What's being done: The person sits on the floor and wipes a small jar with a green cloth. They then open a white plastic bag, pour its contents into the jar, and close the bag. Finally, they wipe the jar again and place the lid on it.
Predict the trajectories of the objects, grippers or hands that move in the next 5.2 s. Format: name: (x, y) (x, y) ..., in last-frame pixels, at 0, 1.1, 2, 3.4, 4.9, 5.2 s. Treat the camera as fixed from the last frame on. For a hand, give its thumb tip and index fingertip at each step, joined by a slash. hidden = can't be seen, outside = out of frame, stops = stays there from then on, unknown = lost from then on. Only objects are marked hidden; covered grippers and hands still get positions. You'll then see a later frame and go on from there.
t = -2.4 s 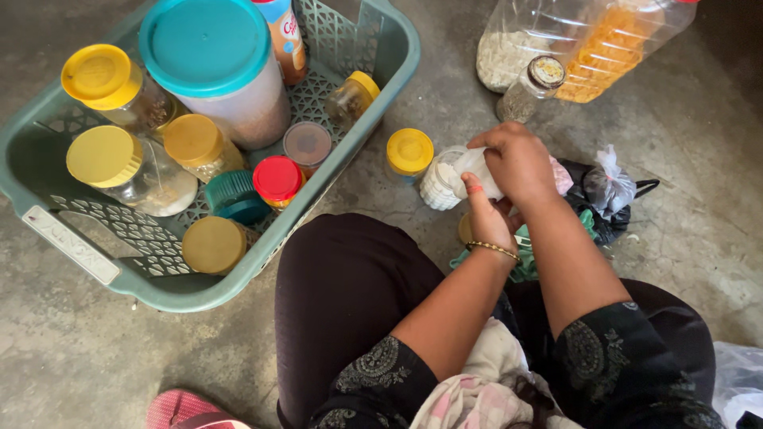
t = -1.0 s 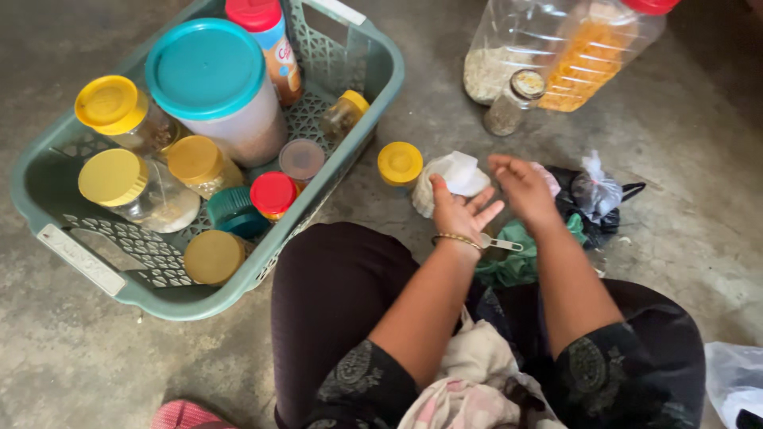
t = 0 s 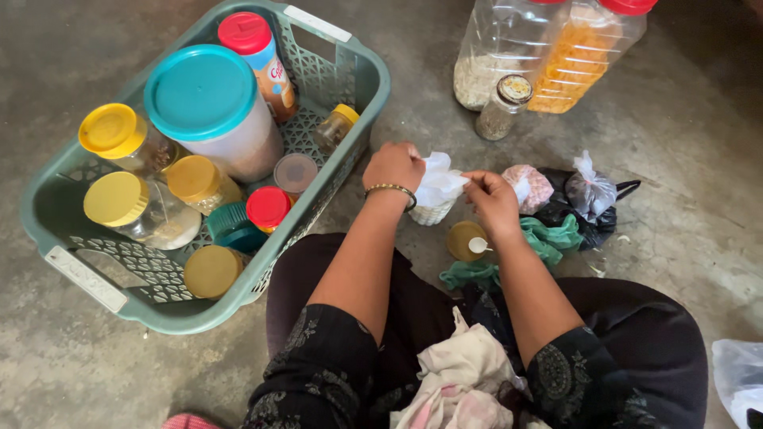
white translucent plastic bag: (440, 181) (486, 188) (484, 185) (483, 181) (492, 182) (481, 174)
left hand: (421, 161)/(416, 157) (454, 188)/(452, 184) (445, 171)/(451, 165) (475, 167)/(472, 162) (473, 158)/(458, 178) (458, 152)/(448, 172)
right hand: (468, 183)/(467, 177) (514, 206)/(506, 198) (531, 191)/(527, 177) (490, 203)/(496, 184) (520, 187)/(530, 181) (542, 175)/(553, 174)

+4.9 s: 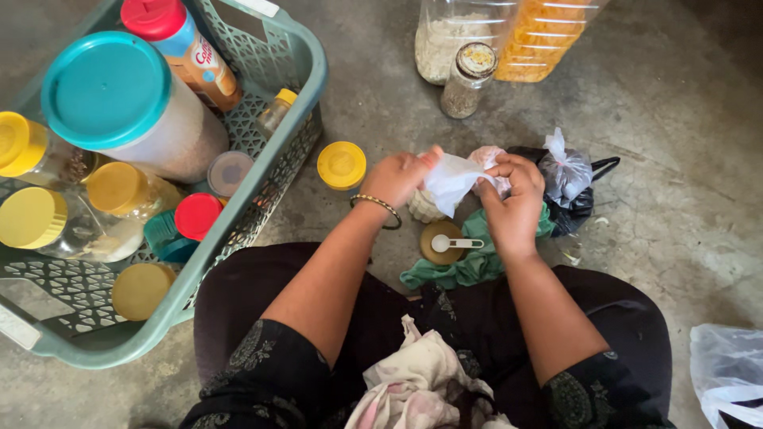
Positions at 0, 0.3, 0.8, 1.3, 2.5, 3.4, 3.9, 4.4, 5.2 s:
white translucent plastic bag: (452, 180) (442, 169) (453, 176) (451, 179) (463, 178) (460, 180) (453, 176) (454, 170) (425, 168)
left hand: (429, 153)/(416, 175) (414, 146)/(406, 168) (437, 170)/(432, 169) (430, 156)/(416, 157) (421, 165)/(413, 147) (444, 186)/(444, 159) (424, 176)/(425, 162) (454, 178)/(449, 143) (407, 138)/(406, 136)
right hand: (482, 184)/(492, 177) (506, 170)/(518, 169) (471, 190)/(478, 174) (486, 181)/(494, 179) (502, 170)/(504, 170) (478, 176)/(484, 172) (497, 174)/(502, 172) (486, 175)/(492, 169) (443, 206)/(457, 187)

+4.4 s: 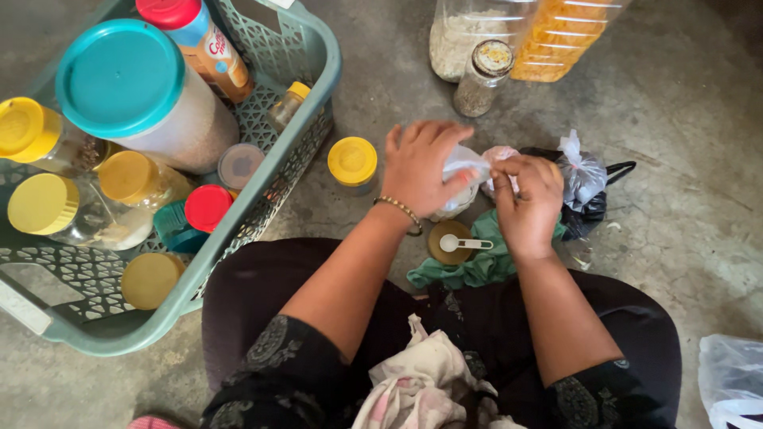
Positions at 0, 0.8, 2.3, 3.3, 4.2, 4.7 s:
white translucent plastic bag: (466, 166) (434, 163) (482, 152) (486, 156) (471, 169) (460, 180)
left hand: (466, 174)/(462, 138) (417, 132)/(416, 130) (449, 157)/(448, 152) (444, 152)/(444, 141) (421, 126)/(436, 136) (418, 125)/(439, 140)
right hand: (499, 172)/(506, 165) (453, 202)/(467, 183) (473, 197)/(478, 184) (517, 171)/(524, 162) (499, 180)/(495, 162) (481, 191)/(486, 156)

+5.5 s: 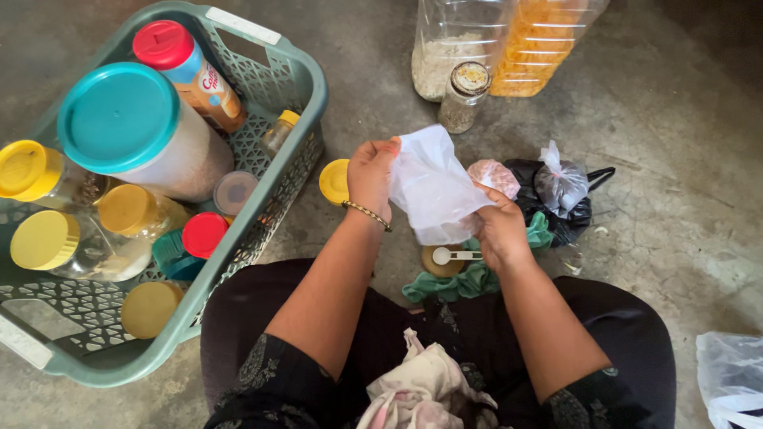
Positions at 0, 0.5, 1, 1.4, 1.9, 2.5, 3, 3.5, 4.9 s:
white translucent plastic bag: (433, 186) (517, 203) (441, 173) (368, 121) (385, 123) (420, 140) (431, 161) (446, 167) (489, 179)
left hand: (397, 143)/(397, 148) (520, 248)/(519, 234) (394, 142)/(391, 136) (294, 117)/(299, 117) (315, 124)/(319, 118) (360, 124)/(361, 122) (407, 128)/(407, 124) (430, 139)/(432, 132) (451, 177)/(458, 146)
right hand: (474, 205)/(466, 187) (492, 194)/(472, 181) (493, 184)/(472, 177) (498, 163)/(457, 168) (418, 221)/(415, 186) (506, 173)/(506, 152) (464, 202)/(471, 180) (442, 212)/(453, 178) (521, 180)/(536, 147)

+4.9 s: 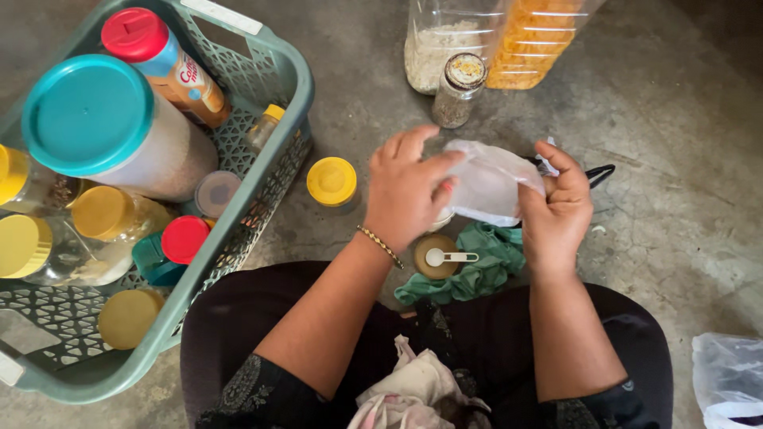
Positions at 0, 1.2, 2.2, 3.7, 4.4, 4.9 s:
white translucent plastic bag: (491, 182) (554, 269) (588, 314) (526, 316) (456, 177) (444, 156)
left hand: (451, 181)/(460, 149) (482, 305)/(517, 241) (418, 385)/(413, 297) (472, 316)/(464, 270) (431, 168)/(425, 160) (415, 150)/(414, 140)
right hand: (523, 182)/(540, 148) (639, 296)/(632, 250) (638, 363)/(636, 338) (629, 325)/(748, 296) (513, 194)/(591, 152) (473, 211)/(515, 167)

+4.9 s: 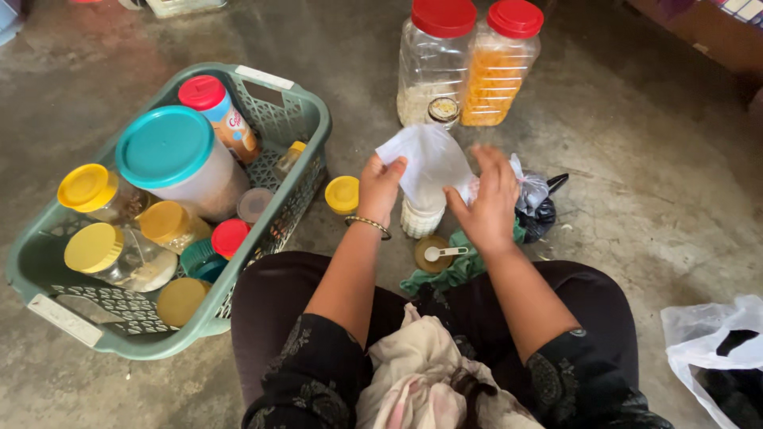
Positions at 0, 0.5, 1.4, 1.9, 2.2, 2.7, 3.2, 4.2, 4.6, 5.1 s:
white translucent plastic bag: (427, 163) (486, 189) (466, 240) (461, 271) (484, 266) (511, 269) (472, 238) (519, 277) (539, 281) (573, 276)
left hand: (404, 159)/(403, 153) (424, 203)/(449, 213) (409, 210)/(419, 218) (400, 207)/(404, 218) (409, 197)/(413, 206) (440, 228)/(448, 214) (470, 243)/(470, 232) (510, 268)/(505, 257) (519, 266)/(530, 264) (546, 274)/(541, 249)
right hand: (449, 191)/(474, 153) (495, 193)/(502, 176) (535, 287)/(537, 276) (520, 291)/(533, 258) (546, 262)/(540, 258) (574, 280)/(573, 283) (534, 294)/(521, 271) (536, 291)/(546, 247) (559, 292)/(557, 279) (596, 326)/(583, 297)

